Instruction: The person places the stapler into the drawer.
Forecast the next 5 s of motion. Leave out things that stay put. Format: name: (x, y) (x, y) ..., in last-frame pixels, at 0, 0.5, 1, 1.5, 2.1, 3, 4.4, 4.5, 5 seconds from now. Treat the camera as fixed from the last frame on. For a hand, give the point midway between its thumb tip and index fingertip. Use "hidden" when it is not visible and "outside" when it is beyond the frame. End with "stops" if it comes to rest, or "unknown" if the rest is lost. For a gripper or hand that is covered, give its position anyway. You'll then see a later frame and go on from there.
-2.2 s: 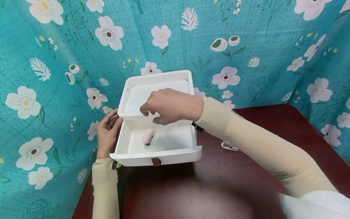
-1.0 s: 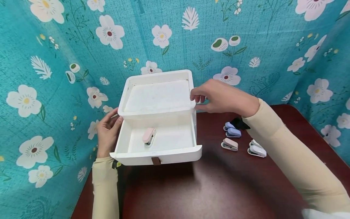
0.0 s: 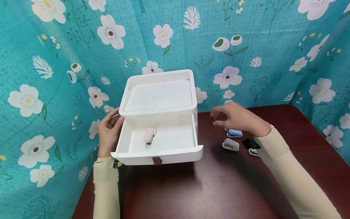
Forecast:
small pink stapler: (231, 145) (231, 145) (231, 145) (231, 145) (230, 144) (230, 144) (228, 138) (227, 137) (225, 132)
right hand: (215, 122) (221, 130) (226, 136) (230, 139) (232, 141) (232, 143) (230, 136) (229, 136) (230, 132)

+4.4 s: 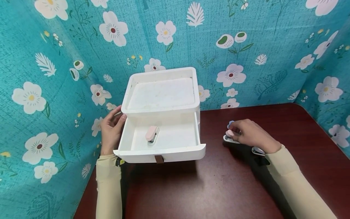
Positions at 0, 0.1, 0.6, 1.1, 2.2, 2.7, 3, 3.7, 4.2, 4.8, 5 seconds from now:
small pink stapler: (231, 137) (230, 136) (228, 131) (227, 127) (224, 121) (220, 117) (219, 115) (211, 111) (202, 111) (192, 112) (187, 115)
right hand: (233, 136) (233, 135) (233, 131) (234, 127) (233, 120) (228, 116) (227, 113) (220, 109) (210, 107) (199, 109) (194, 110)

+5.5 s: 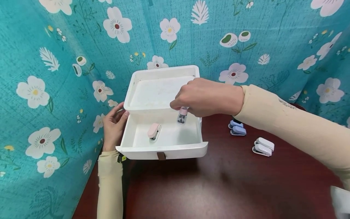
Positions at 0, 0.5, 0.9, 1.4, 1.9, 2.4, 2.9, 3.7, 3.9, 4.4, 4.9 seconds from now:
small pink stapler: (183, 115) (177, 119) (177, 124) (175, 129) (173, 131) (175, 133) (175, 133) (174, 132) (175, 129) stops
right hand: (188, 109) (182, 112) (181, 117) (176, 122) (172, 125) (173, 126) (174, 127) (175, 127) (177, 126) (184, 123) (191, 124)

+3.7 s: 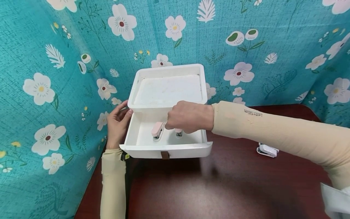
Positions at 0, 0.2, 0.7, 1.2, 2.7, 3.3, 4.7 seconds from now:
left hand: (133, 105) (133, 105) (133, 105) (133, 105) (129, 106) (125, 116) (127, 147)
right hand: (179, 127) (182, 126) (188, 123) (196, 124) (217, 134) (217, 137) (210, 149)

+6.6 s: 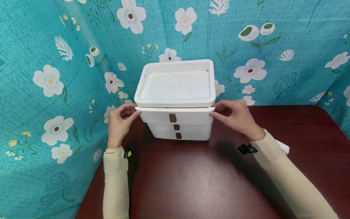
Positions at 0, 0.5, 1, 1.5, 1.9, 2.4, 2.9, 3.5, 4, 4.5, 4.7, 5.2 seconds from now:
white drawer with brown tab: (177, 127) (177, 127) (177, 127) (177, 127) (177, 127) (177, 127) (177, 127) (176, 126) (176, 129) (175, 136) (175, 137) (175, 142)
left hand: (140, 107) (141, 104) (141, 104) (139, 100) stops
right hand: (214, 113) (216, 110) (215, 110) (209, 121) (195, 130) (182, 131) (181, 132) (177, 132) (177, 141) (176, 154) (176, 157) (176, 166)

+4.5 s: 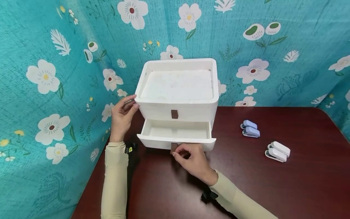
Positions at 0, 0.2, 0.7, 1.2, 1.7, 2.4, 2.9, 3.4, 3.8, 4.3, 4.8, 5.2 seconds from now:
white drawer with brown tab: (176, 137) (176, 138) (176, 143) stops
right hand: (177, 155) (177, 159) (177, 168) (177, 172) (180, 173) (194, 168) (209, 152) (231, 132) (245, 122) (251, 118) stops

